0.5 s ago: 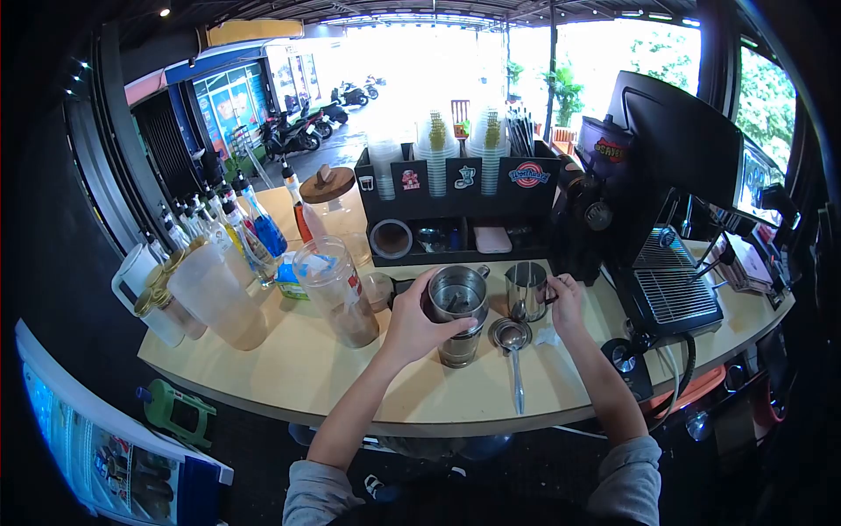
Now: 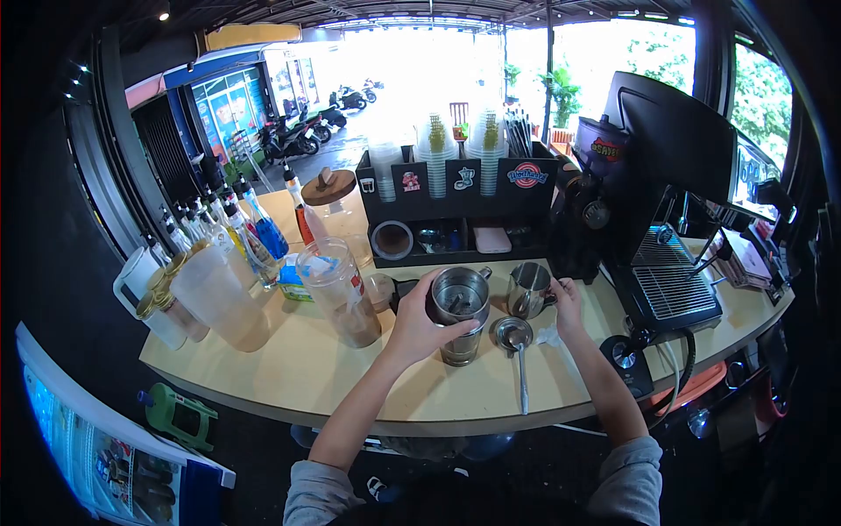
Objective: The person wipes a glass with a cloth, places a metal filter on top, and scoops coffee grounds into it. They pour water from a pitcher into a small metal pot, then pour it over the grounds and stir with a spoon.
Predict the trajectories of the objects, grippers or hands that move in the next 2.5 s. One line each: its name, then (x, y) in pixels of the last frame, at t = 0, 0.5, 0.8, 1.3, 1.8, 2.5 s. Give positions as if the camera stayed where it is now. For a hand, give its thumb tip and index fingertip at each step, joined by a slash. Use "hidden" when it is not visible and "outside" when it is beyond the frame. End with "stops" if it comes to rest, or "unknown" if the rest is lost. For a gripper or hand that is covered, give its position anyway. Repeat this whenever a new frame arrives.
left hand: (474, 322)/(448, 267) (409, 314)/(375, 264) (328, 304)/(282, 277) (335, 351)/(325, 297) stops
right hand: (551, 275)/(553, 283) (542, 247)/(549, 233) (374, 261)/(369, 246) (313, 296)/(320, 295) (312, 324)/(319, 316) (317, 313)/(322, 310)

